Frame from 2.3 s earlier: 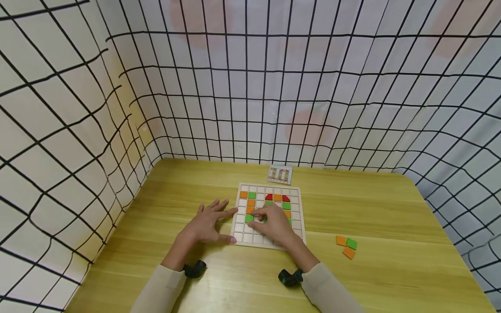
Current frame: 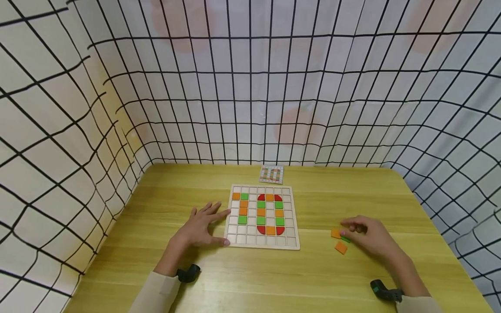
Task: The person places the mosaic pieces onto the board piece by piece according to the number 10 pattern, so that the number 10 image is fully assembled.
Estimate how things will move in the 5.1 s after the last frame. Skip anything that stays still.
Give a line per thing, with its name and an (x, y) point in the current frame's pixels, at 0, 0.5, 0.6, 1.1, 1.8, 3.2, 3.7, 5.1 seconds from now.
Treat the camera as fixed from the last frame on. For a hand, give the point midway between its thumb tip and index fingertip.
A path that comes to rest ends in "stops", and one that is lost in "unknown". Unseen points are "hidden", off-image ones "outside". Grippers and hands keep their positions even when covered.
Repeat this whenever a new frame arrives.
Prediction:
green square tile: (346, 239) (345, 235) (346, 235) (347, 236) (317, 222) (245, 225) (241, 228) (242, 228)
right hand: (343, 228) (344, 232) (345, 233) (347, 236) (319, 223) (248, 227) (245, 229) (286, 218)

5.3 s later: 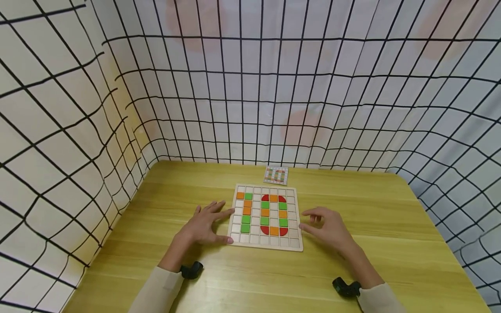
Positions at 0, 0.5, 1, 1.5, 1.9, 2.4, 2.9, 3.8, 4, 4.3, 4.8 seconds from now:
orange square tile: (339, 236) (339, 236) (339, 236) (340, 236) (338, 234) (320, 225) (288, 219) (241, 224) (239, 226) stops
right hand: (303, 221) (324, 227) (333, 231) (342, 236) (340, 235) (322, 226) (292, 222) (245, 225) (242, 227) stops

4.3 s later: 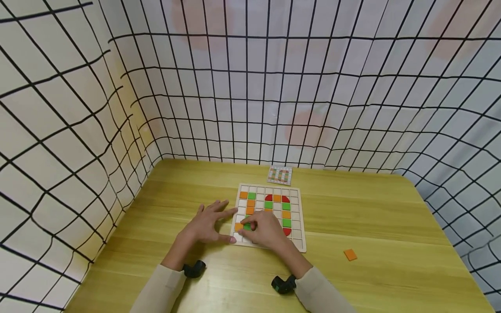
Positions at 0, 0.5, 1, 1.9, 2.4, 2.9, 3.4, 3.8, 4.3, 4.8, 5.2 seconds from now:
orange square tile: (350, 255) (350, 255) (350, 255) (350, 255) (350, 255) (351, 254) (349, 249) (340, 235) (314, 225) (285, 223) (267, 226)
right hand: (242, 227) (243, 227) (263, 223) (324, 230) (350, 243) (352, 252) (349, 248) (339, 235) (314, 227) (287, 225) (269, 227)

